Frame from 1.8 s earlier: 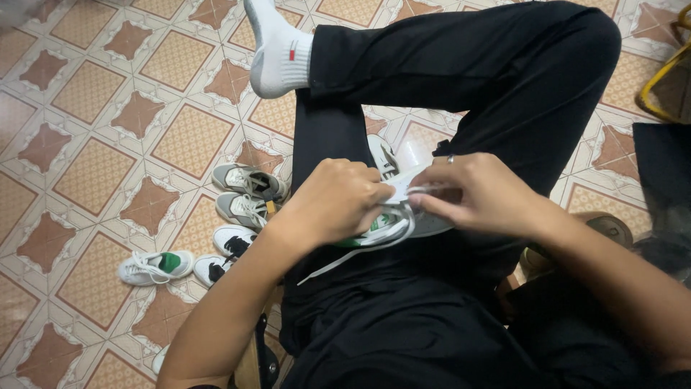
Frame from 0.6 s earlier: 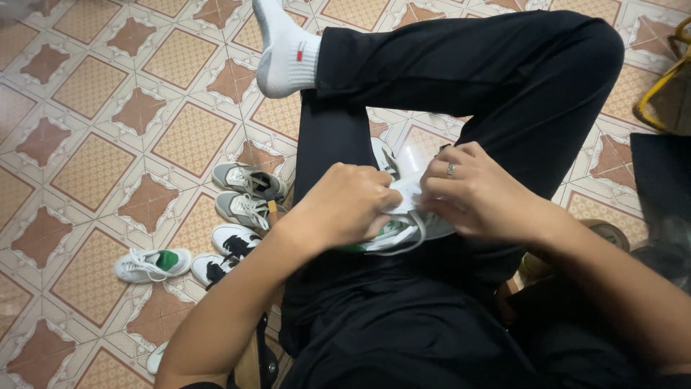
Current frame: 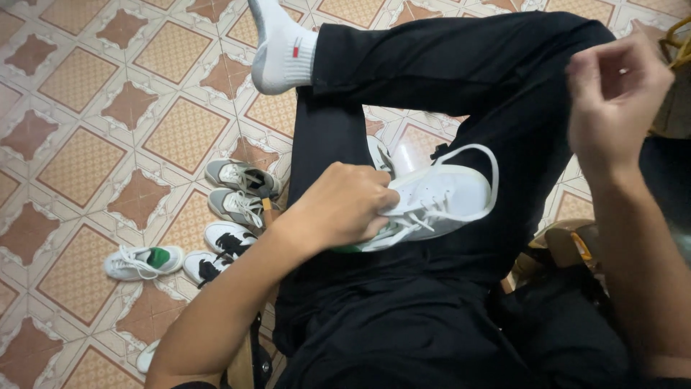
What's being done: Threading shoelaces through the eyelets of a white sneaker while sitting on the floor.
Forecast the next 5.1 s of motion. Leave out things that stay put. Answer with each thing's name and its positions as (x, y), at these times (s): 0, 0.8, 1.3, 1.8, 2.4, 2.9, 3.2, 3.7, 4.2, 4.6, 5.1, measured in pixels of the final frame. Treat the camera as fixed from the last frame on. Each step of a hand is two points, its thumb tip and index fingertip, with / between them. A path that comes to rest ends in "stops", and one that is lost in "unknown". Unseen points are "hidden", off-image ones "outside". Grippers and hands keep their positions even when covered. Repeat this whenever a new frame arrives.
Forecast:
white sneaker with green heel: (410, 207) (413, 210) (396, 208) (405, 207) (403, 222) (387, 215) (387, 217) (387, 219) (386, 218) (392, 218) (386, 217)
white shoelace: (475, 151) (465, 134) (464, 150) (411, 201) (409, 215) (398, 214) (401, 212) (400, 216) (399, 223) (397, 253) (407, 280)
left hand: (382, 215)/(374, 206) (380, 210)/(387, 206) (377, 186)/(390, 173) (393, 216)/(384, 204) (391, 193)/(392, 184) (391, 200)/(386, 193) (388, 198)/(383, 189) (391, 204)/(388, 197) (388, 204)/(388, 192) (388, 203)/(391, 194) (396, 203)/(392, 193)
right hand: (576, 51)/(582, 66) (473, 114)/(478, 124) (427, 219)/(425, 213) (413, 200)/(430, 199) (410, 224)/(429, 228) (401, 226)/(417, 222) (406, 250)/(411, 251) (400, 231)/(410, 239) (398, 252)/(414, 254) (423, 354)/(447, 357) (399, 231)/(417, 236)

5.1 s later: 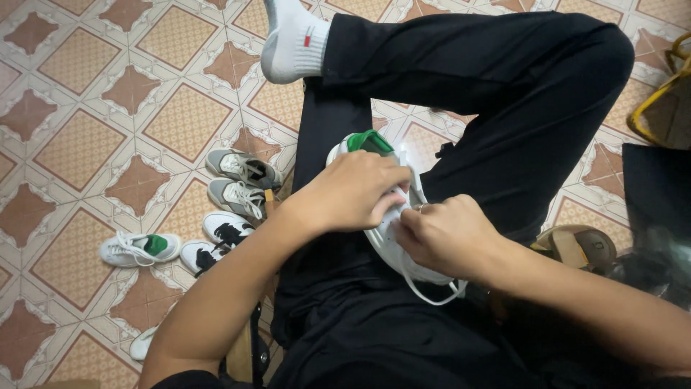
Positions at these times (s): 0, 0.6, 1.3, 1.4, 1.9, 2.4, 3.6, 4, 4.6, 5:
white sneaker with green heel: (391, 212) (393, 211) (396, 212) (399, 213) (393, 211) (402, 214) stops
white shoelace: (408, 276) (397, 270) (409, 242) (409, 257) (412, 287) (374, 306) (452, 226) (436, 197) (448, 190) (443, 214)
left hand: (402, 198)/(398, 188) (399, 199)/(398, 190) (395, 199)/(398, 189) (397, 197)/(399, 187) (393, 211)/(391, 200) (398, 212)/(398, 200) (408, 226)/(413, 213) (404, 235)/(402, 219) (418, 238)/(400, 211) (406, 229)/(400, 208)
right hand: (402, 227)/(420, 232) (405, 283)/(442, 274) (405, 305)/(417, 309) (402, 352)/(433, 349) (404, 230)/(415, 229) (393, 339)/(422, 334) (481, 260)/(452, 222) (463, 255)/(458, 201) (481, 203)/(478, 191) (467, 221)/(466, 224)

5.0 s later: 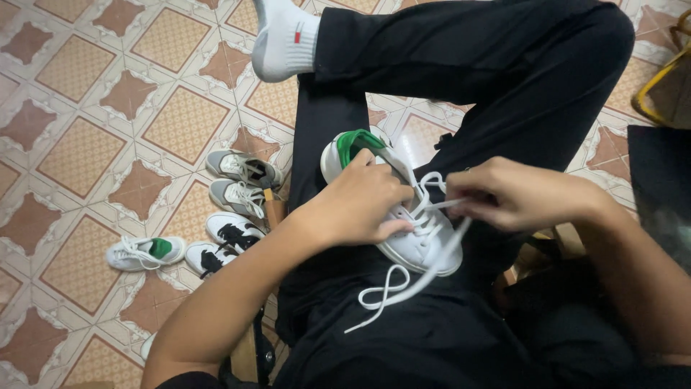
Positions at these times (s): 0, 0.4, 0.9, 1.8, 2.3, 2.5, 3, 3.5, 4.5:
white sneaker with green heel: (402, 207) (400, 208) (400, 248) (390, 234) (394, 244) (409, 247) (387, 231) (401, 238) (375, 209)
white shoelace: (443, 207) (479, 153) (435, 131) (409, 243) (415, 242) (434, 239) (418, 237) (429, 237) (412, 226)
left hand: (406, 224)/(399, 203) (406, 233)/(403, 209) (429, 200)/(392, 217) (425, 169)/(398, 187) (431, 173)/(401, 192) (435, 168)/(405, 192) (423, 180)/(404, 189) (423, 177)/(397, 194) (406, 161)/(381, 173)
right hand: (466, 213)/(466, 217) (582, 68)/(571, 48) (449, 51)/(443, 28) (408, 234)/(417, 239) (418, 247)/(415, 252) (444, 249)/(445, 257) (424, 235)/(426, 239) (438, 230)/(459, 262) (427, 251)/(449, 263)

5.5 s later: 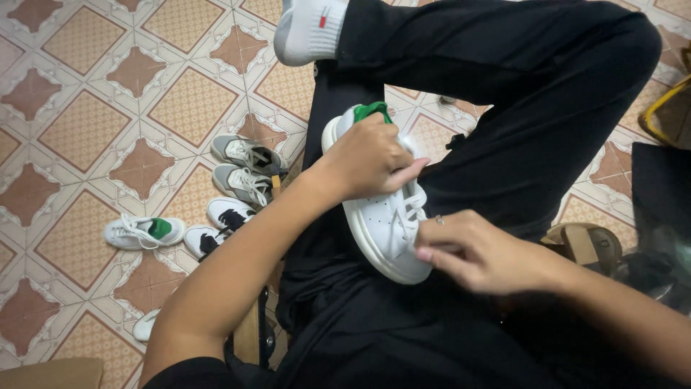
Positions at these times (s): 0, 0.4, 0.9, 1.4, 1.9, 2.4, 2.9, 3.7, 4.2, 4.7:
white shoelace: (412, 225) (411, 271) (403, 218) (400, 283) (383, 291) (379, 289) (394, 324) (437, 217) (465, 152) (309, 161)
left hand: (422, 158)/(389, 171) (420, 159)/(396, 169) (421, 161)/(395, 170) (423, 162)/(395, 171) (421, 158)/(387, 174) (423, 163)/(383, 181) (415, 169)/(390, 176) (420, 215)/(412, 200) (374, 154)/(379, 159) (115, 13)/(131, 38)
right hand: (420, 249)/(426, 266) (423, 266)/(446, 294) (408, 239)/(411, 240) (418, 309)/(445, 296) (391, 228)/(409, 229) (393, 250)/(404, 247) (419, 317)/(430, 317) (439, 215)/(444, 222) (606, 194)/(594, 143) (443, 220)/(425, 208)

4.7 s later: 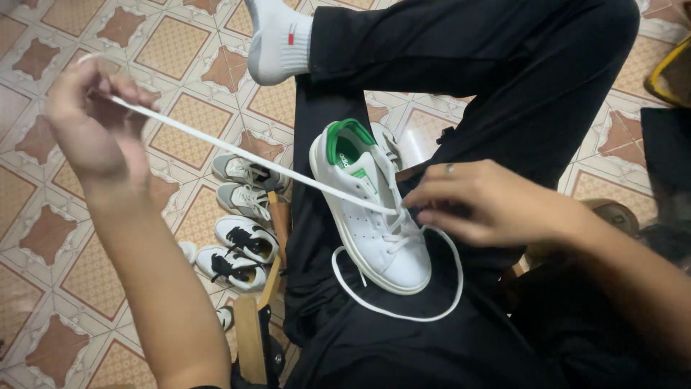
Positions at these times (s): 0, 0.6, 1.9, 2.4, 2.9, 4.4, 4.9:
white sneaker with green heel: (371, 207) (375, 207) (381, 262) (351, 269) (360, 250) (385, 224) (348, 192)
white shoelace: (292, 175) (403, 227) (463, 212) (477, 201) (490, 190) (443, 178) (443, 181)
left hand: (84, 67)/(102, 88) (374, 199)/(375, 171) (333, 256)/(277, 273) (306, 275)/(253, 294) (354, 262)/(318, 270) (372, 217)/(360, 213) (351, 197)/(331, 193)
right hand: (427, 220)/(410, 210) (426, 218)/(408, 214) (531, 194)/(548, 196) unknown

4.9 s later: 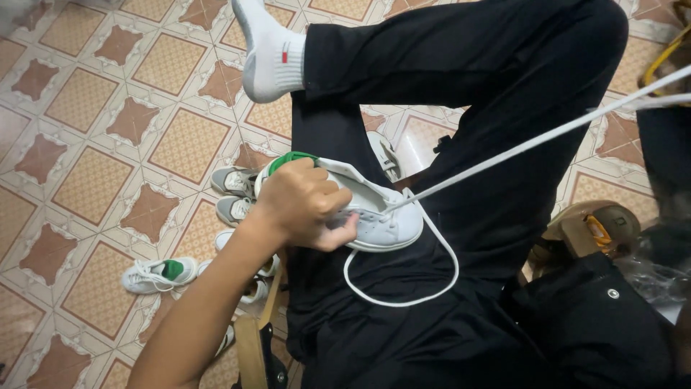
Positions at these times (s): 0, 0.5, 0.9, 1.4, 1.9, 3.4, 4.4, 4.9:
white sneaker with green heel: (348, 205) (352, 207) (351, 202) (371, 263) (303, 227) (380, 231) (390, 231) (396, 235)
white shoelace: (443, 191) (443, 194) (435, 201) (447, 244) (434, 200) (437, 174) (440, 181) (443, 187)
left hand: (351, 209)/(331, 206) (364, 212)/(338, 203) (364, 202)/(337, 201) (379, 211)/(353, 201) (367, 180)/(351, 184) (391, 231)/(391, 215) (398, 262)/(402, 247) (402, 262)/(407, 248)

